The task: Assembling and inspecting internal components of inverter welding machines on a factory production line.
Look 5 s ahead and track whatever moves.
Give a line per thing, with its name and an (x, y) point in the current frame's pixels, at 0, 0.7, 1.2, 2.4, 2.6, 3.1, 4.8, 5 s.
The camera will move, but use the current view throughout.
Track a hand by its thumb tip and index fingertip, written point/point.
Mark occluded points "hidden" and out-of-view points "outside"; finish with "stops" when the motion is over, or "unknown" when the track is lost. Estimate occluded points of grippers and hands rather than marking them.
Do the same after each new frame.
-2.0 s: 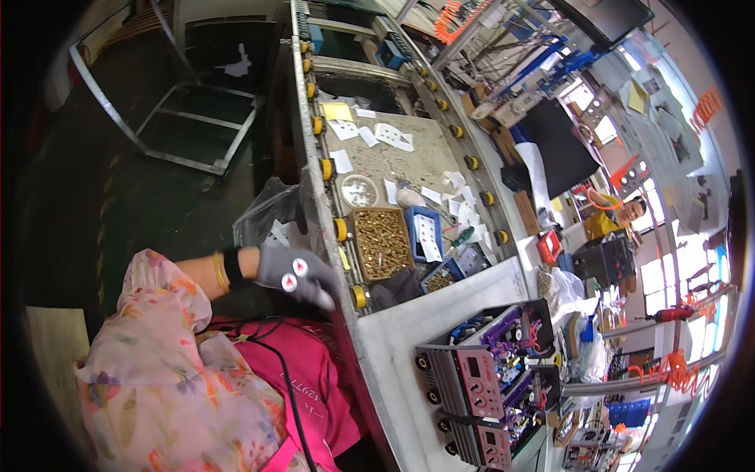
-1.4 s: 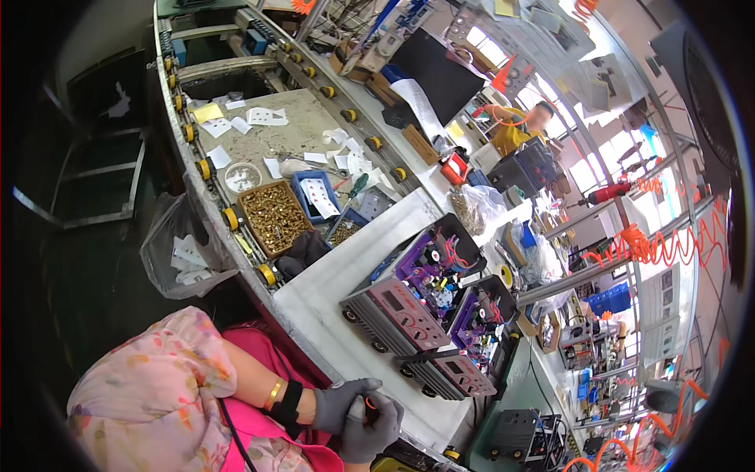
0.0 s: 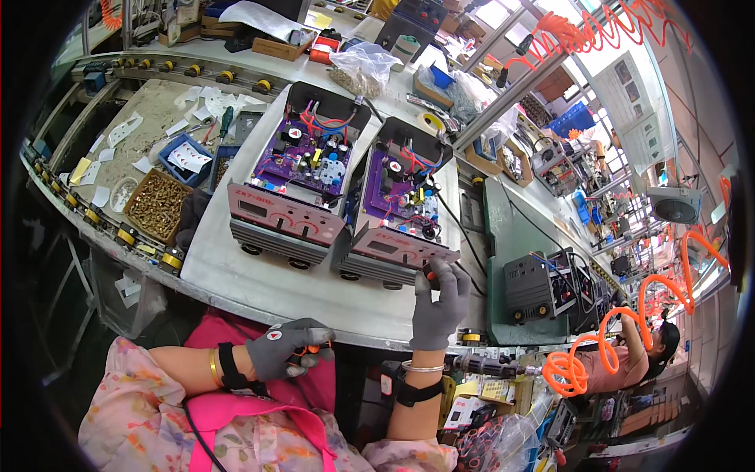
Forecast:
orange and black knob: hidden hidden hidden hidden (417, 292) (406, 270) (403, 264) (403, 264)
orange and black knob: hidden hidden hidden hidden hidden hidden (292, 324) (330, 286)
orange and black knob: (309, 350) (317, 353) (321, 361) (305, 338) (305, 340) (307, 341) (280, 332) (273, 325)
left hand: (325, 332)/(335, 341) (334, 339)/(346, 348) (342, 343)/(352, 350) (324, 310)/(342, 322) (323, 318)/(341, 329) (324, 316)/(341, 332) (305, 302)/(312, 324) (288, 291)/(305, 304)
right hand: (423, 278)/(436, 261) (418, 272)/(432, 259) (417, 271)/(428, 261) (411, 284)/(416, 274) (410, 274)/(416, 263) (401, 270)/(412, 256) (308, 321)/(316, 295) (319, 296)/(328, 269)

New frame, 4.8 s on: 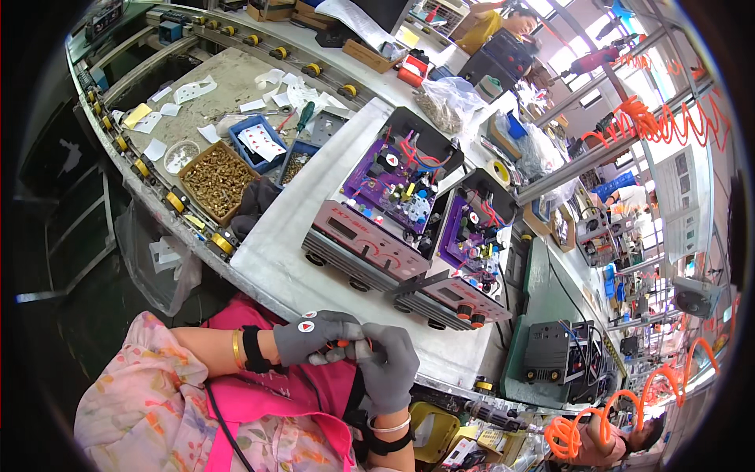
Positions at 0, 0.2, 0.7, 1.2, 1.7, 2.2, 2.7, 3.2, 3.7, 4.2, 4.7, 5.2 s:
orange and black knob: (343, 343) (392, 317) (387, 273) stops
orange and black knob: hidden (333, 325) (334, 322) (335, 319) (337, 316) (335, 319) (368, 276) (361, 261) stops
orange and black knob: (327, 347) (317, 336) (308, 336) (312, 331) (307, 331) (302, 330) (312, 321) (311, 321) (308, 322) (316, 317) (419, 349) hidden
left hand: (361, 326)/(360, 346) (343, 309)/(354, 323) (337, 307)/(348, 320) (335, 310)/(341, 308) (331, 301)/(344, 295) (326, 300)/(357, 305) (321, 295)/(333, 303) (323, 301)/(333, 307) (319, 306)/(331, 311) (328, 291)/(345, 304) (355, 151)/(357, 136) (372, 150)/(380, 152)
right hand: (357, 343)/(374, 321) (376, 323)/(394, 300) (383, 277)/(397, 259) (381, 276)/(390, 260) (356, 307)/(383, 286) (321, 321)/(340, 301) (367, 277)/(379, 261) (361, 260)/(370, 248) (356, 262)/(372, 245) (378, 288)/(418, 266) (421, 345)/(430, 335) (508, 438)/(526, 430)

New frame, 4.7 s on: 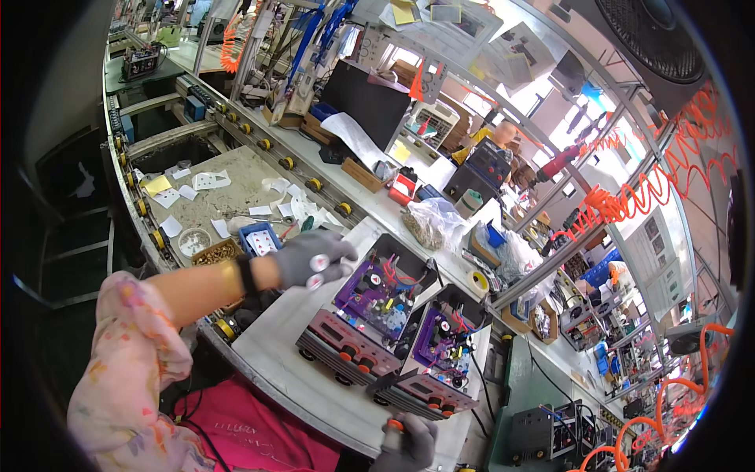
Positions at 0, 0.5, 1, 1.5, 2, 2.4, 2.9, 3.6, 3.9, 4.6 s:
welding machine with pink panel: (366, 313) (366, 313) (366, 313) (366, 313) (370, 310) (390, 298) (315, 245) (255, 195) stops
welding machine with pink panel: (440, 354) (440, 354) (440, 354) (440, 354) (438, 353) (446, 335) (373, 292) (304, 230) stops
white pallet board: (336, 389) (336, 389) (336, 389) (336, 389) (336, 389) (367, 383) (321, 354) (286, 286) (281, 289) (281, 289)
pair of black power cables: (481, 383) (481, 383) (481, 383) (481, 383) (481, 383) (481, 383) (481, 383) (385, 303) (379, 313) (344, 288)
left hand: (346, 271)/(349, 258) (360, 268)/(368, 269) (341, 280)/(361, 273) (300, 332)/(306, 321) (316, 354)/(317, 322) (340, 337)/(348, 311) (257, 286)/(247, 271) (410, 348)/(415, 340) (405, 361)/(406, 356) (352, 306)/(344, 299)
right hand: (395, 427)/(403, 418) outside outside outside (403, 412)/(450, 418) (420, 387)/(457, 382) (341, 365)/(391, 349) (319, 406)/(321, 388) (322, 402)/(322, 390) (331, 397)/(331, 390)

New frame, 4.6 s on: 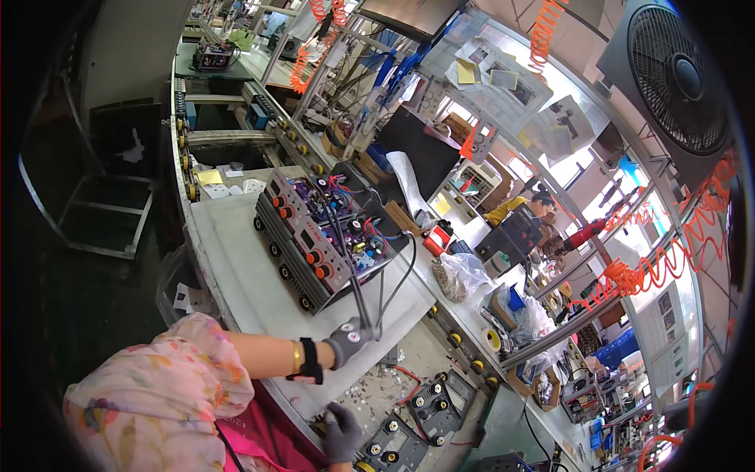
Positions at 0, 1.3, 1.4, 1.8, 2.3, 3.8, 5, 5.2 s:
welding machine with pink panel: (303, 215) (303, 200) (306, 192) (309, 170) (238, 82) stops
welding machine with pink panel: (342, 254) (333, 247) (335, 243) (306, 220) (238, 100) stops
white pallet board: (301, 301) (309, 294) (317, 306) (308, 286) (287, 229) (242, 126) stops
green pallet board: (513, 437) (513, 437) (513, 437) (513, 437) (513, 437) hidden (373, 342) (357, 334)
pair of black power cables: (368, 316) (242, 128) stops
black power cable: hidden hidden hidden hidden hidden hidden (395, 364) (432, 366)
left hand: (371, 335)/(364, 327) (318, 271)/(304, 248) (289, 243)/(299, 239) (255, 227)/(257, 200) (224, 241)/(226, 214) (211, 219)/(212, 206) (328, 363)/(346, 333) (352, 369)/(357, 347)
right hand: (327, 414)/(330, 407) (394, 333)/(415, 324) (402, 327)/(422, 318) (380, 329)/(393, 312) (248, 303)/(260, 278) (389, 382)/(402, 380) (415, 415)/(434, 397) (465, 405)/(473, 390)

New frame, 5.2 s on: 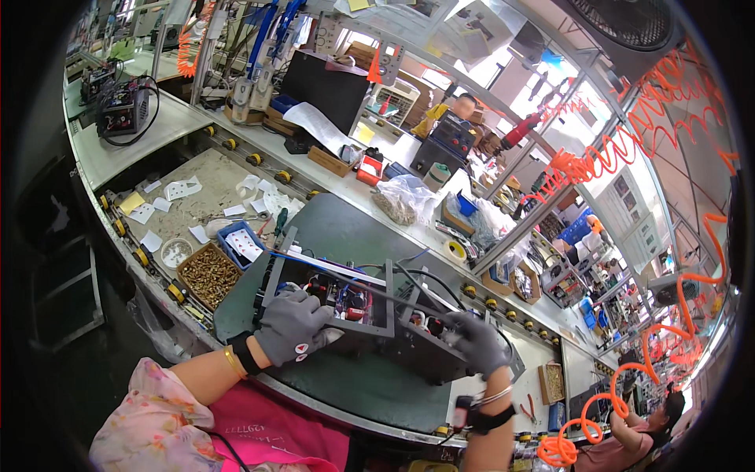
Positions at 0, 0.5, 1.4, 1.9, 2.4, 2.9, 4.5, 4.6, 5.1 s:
dark grey welder chassis: (330, 304) (323, 306) (295, 349) (376, 359) (393, 336) stops
dark grey welder chassis: (439, 330) (435, 330) (419, 283) (420, 270) stops
black power cable: (407, 302) (434, 280) (426, 298) (499, 343) (442, 359) stops
left hand: (333, 335)/(328, 312) (321, 336)/(319, 318) (285, 392)/(282, 376) (355, 393)/(366, 377) (395, 408)/(387, 396) (377, 409)/(363, 401) (357, 391)/(355, 388) (361, 358)/(362, 354) (406, 269)/(410, 254)
right hand: (453, 329)/(455, 312) (452, 321)/(454, 309) (428, 280)/(434, 268) (476, 325)/(473, 316) (408, 417)/(418, 404) (391, 410)/(395, 402) (461, 303)/(459, 302) (460, 290)/(458, 289) (446, 275)/(452, 268)

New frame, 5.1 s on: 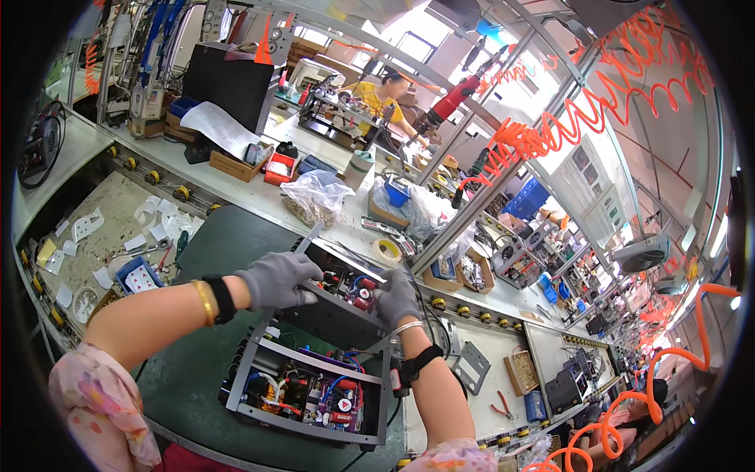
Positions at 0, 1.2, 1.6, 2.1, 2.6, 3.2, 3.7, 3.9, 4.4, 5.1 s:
dark grey welder chassis: (307, 389) (228, 399) stops
dark grey welder chassis: (340, 293) (283, 306) stops
small translucent plastic sheet: hidden hidden hidden hidden hidden outside outside outside (330, 457) (292, 405)
left hand: (314, 299)/(318, 277) (217, 394)/(230, 362) outside outside outside outside outside outside outside (249, 424)/(249, 403)
right hand: (375, 289)/(382, 279) (191, 447)/(186, 427) outside outside unknown

